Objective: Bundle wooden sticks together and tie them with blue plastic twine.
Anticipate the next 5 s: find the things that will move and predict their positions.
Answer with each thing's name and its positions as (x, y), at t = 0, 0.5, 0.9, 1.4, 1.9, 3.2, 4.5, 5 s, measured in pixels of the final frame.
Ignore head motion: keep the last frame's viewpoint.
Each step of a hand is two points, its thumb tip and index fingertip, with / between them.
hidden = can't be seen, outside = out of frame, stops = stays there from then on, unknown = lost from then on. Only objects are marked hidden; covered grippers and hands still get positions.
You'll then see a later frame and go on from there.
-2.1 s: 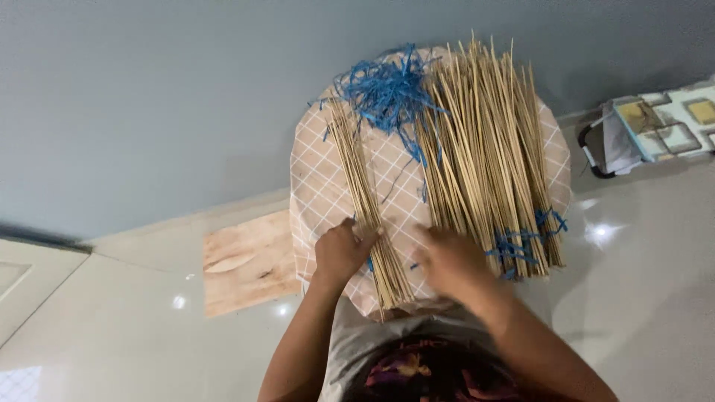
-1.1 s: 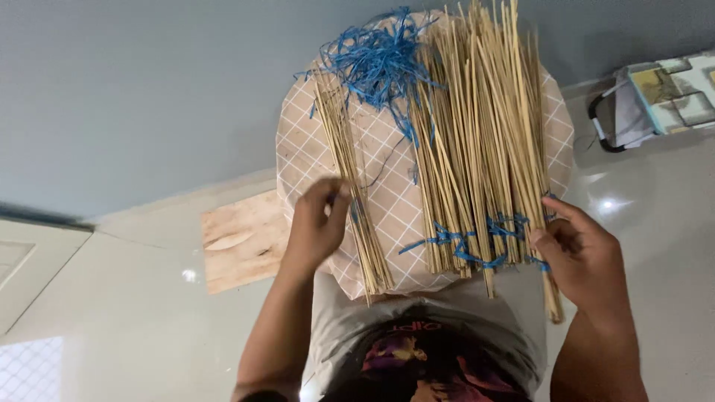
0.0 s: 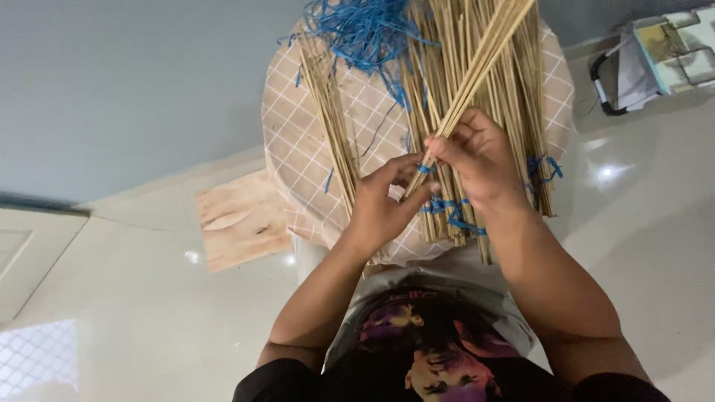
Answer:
bundle of wooden sticks: (464, 98) (463, 91) (431, 61) (485, 58) (474, 61) (530, 162) (349, 169) (338, 161)
piece of blue plastic twine: (425, 170) (410, 181) (418, 197) (403, 203) (419, 206) (335, 198) (334, 169) (339, 173)
left hand: (438, 192)/(424, 156) (408, 188)/(409, 182) (404, 200)/(405, 199) (389, 204)/(390, 203) (415, 213)/(411, 200) (333, 200)/(339, 201) (338, 181)/(336, 181) (344, 178)/(339, 173)
right hand: (433, 143)/(444, 124) (422, 150)/(426, 139) (412, 168)/(412, 160) (422, 178)/(417, 170) (428, 156)/(422, 175) (485, 161)/(470, 174) (357, 197)/(353, 192) (359, 201)/(358, 167)

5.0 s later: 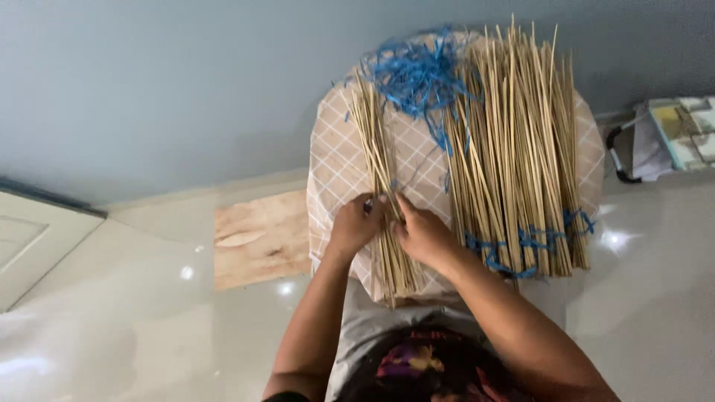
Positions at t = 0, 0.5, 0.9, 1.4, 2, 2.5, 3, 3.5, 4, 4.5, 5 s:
bundle of wooden sticks: hidden hidden hidden hidden (571, 153) (573, 169) (535, 115) (527, 135) (532, 123) (552, 133) (618, 172)
piece of blue plastic twine: (378, 199) (378, 197) (394, 200) (401, 55) hidden hidden hidden hidden hidden hidden hidden
piece of blue plastic twine: hidden hidden hidden hidden hidden (569, 235) (501, 194) (478, 202) (475, 206) (485, 217) (439, 225)
left hand: (384, 204)/(376, 199) (375, 204)/(370, 198) (376, 200)/(376, 203) (398, 54)/(392, 52) (437, 150)/(431, 125) (423, 249)/(419, 231) (499, 213)/(495, 190) (481, 212)/(478, 204) (474, 213)/(474, 214) (470, 217)/(469, 216) (409, 216)/(417, 216)
right hand: (398, 229)/(399, 196) (403, 224)/(404, 212) (460, 239)/(455, 225) (486, 238)/(501, 224) (537, 226)/(549, 209) (577, 227)/(577, 219) (508, 179)/(512, 160) (481, 179)/(485, 170) (487, 179)/(489, 166) (499, 186)/(501, 177) (590, 161)/(566, 192)

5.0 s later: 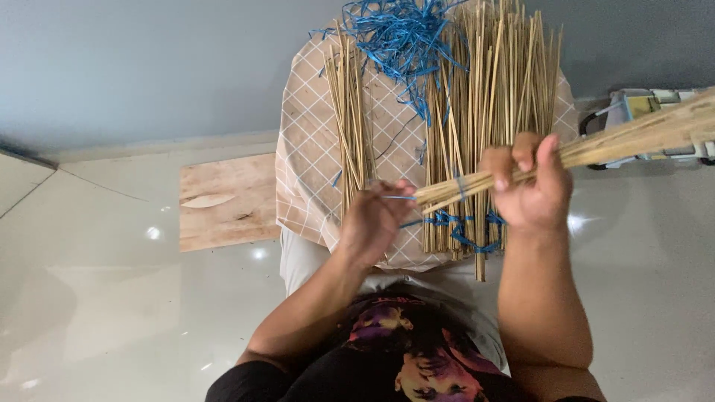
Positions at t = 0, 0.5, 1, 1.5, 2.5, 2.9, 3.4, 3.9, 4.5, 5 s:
bundle of wooden sticks: (575, 154) (385, 122) (375, 147) (363, 152) (366, 159) hidden hidden hidden hidden hidden
bundle of wooden sticks: hidden hidden hidden hidden hidden (481, 158) (481, 158) (474, 163) (402, 116) (406, 106)
piece of blue plastic twine: (400, 198) (254, 182) (286, 168) hidden hidden (380, 31) hidden hidden hidden hidden
piece of blue plastic twine: hidden hidden hidden hidden hidden (477, 239) (477, 239) (469, 245) (428, 224) (376, 197)
left hand: (370, 186)/(379, 187) (264, 189)/(265, 184) (285, 176)/(283, 172) (348, 138)/(332, 138) (368, 79)/(389, 76) (389, 43)/(374, 43) (389, 169)/(391, 155) (411, 223)/(419, 211) (433, 240)/(412, 182) (390, 202)/(389, 165)
right hand: (551, 141)/(525, 171) (386, 162)/(390, 176) (377, 178)/(383, 183) (376, 195)/(380, 191) (403, 202)/(400, 176) (494, 204)/(496, 199) (461, 228)/(473, 196) (465, 236)/(474, 193) (412, 200)/(442, 155) (400, 166)/(395, 138)

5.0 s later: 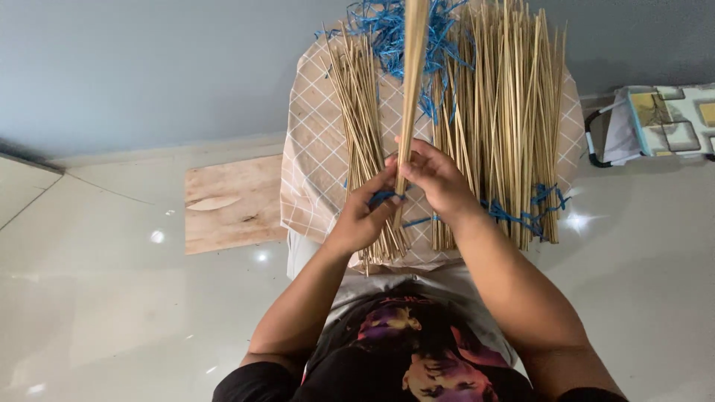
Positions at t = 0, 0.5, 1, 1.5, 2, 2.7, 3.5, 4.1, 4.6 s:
bundle of wooden sticks: (409, 106) (456, 105) (440, 92) (420, 108) (455, 109) (535, 123) (391, 119) (377, 145) (372, 157)
piece of blue plastic twine: (385, 197) (410, 176) (409, 187) (410, 199) (419, 199) (386, 182) (255, 199) (276, 194) (313, 191)
left hand: (397, 201)/(394, 164) (408, 199)/(398, 177) (395, 193)/(398, 186) (396, 198)/(390, 197) (384, 189)/(388, 188) (367, 177)/(369, 179) (249, 197)/(254, 196) (274, 197)/(277, 198) (313, 198)/(315, 200)
right hand: (406, 166)/(399, 138) (408, 149)/(422, 139) (411, 150)/(407, 140) (407, 157)/(397, 149) (427, 148)/(418, 162) (442, 156)/(440, 179) (385, 153)/(392, 179) (377, 178)/(381, 185) (382, 197)/(385, 160)

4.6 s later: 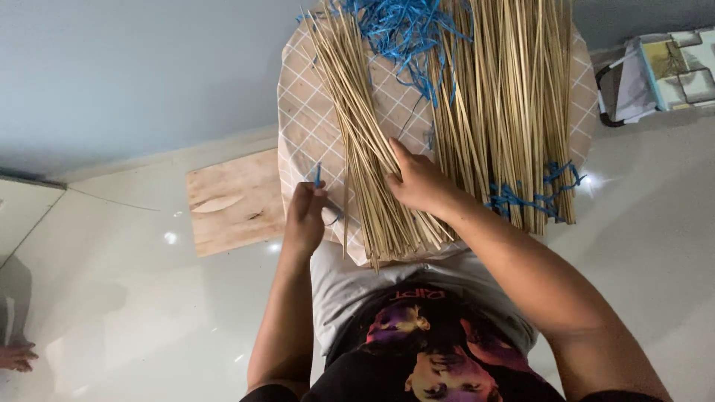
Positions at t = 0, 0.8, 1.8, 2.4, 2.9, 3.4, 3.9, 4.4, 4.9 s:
bundle of wooden sticks: hidden hidden hidden (550, 102) (553, 106) (545, 69) (474, 67) (475, 66) (461, 75)
piece of blue plastic twine: (318, 184) (347, 153) (384, 29) hidden hidden hidden hidden hidden hidden
piece of blue plastic twine: hidden hidden hidden (539, 174) (545, 172) (507, 183) (436, 182) (420, 180) (434, 194)
left hand: (320, 189)/(322, 191) (347, 162)/(346, 161) (390, 34)/(390, 37) (377, 164)/(376, 161) (373, 189)/(376, 177) (434, 189)/(437, 172) (435, 190)/(432, 172) (425, 190)/(424, 185) (421, 193)/(422, 192)
right hand: (391, 182)/(391, 142) (390, 190)/(389, 168) (468, 187)/(473, 153) (557, 166)/(564, 167) (556, 172)/(564, 164) (516, 163)/(526, 131) (446, 146)/(438, 121) (435, 157)/(441, 135) (438, 164)/(433, 159)

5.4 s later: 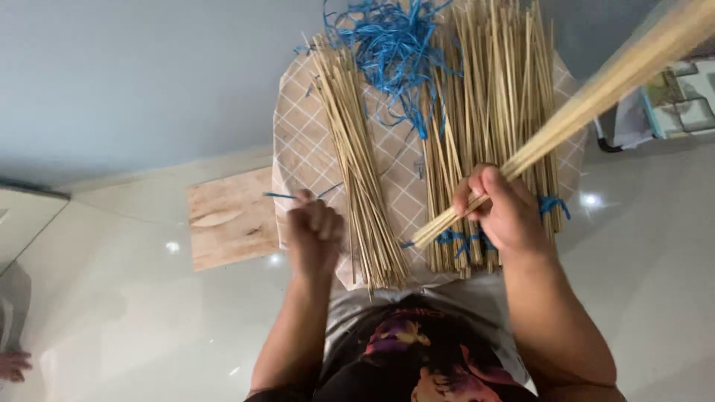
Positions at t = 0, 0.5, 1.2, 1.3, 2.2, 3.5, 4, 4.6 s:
bundle of wooden sticks: (553, 134) (377, 135) (369, 163) (365, 162) (369, 172) hidden hidden hidden
left hand: (306, 204)/(303, 199) (305, 187)/(306, 186) (369, 167)/(350, 164) (368, 169)/(348, 166) (342, 174)/(329, 171) (312, 155)/(305, 164) (363, 155)/(338, 131) (332, 145)/(331, 143)
right hand: (488, 169)/(478, 199) (382, 179)/(390, 194) (363, 193)/(379, 208) (369, 196)/(384, 195) (503, 199)/(500, 182) (576, 192)/(588, 182) (551, 189)/(555, 187) (550, 191)/(558, 176)

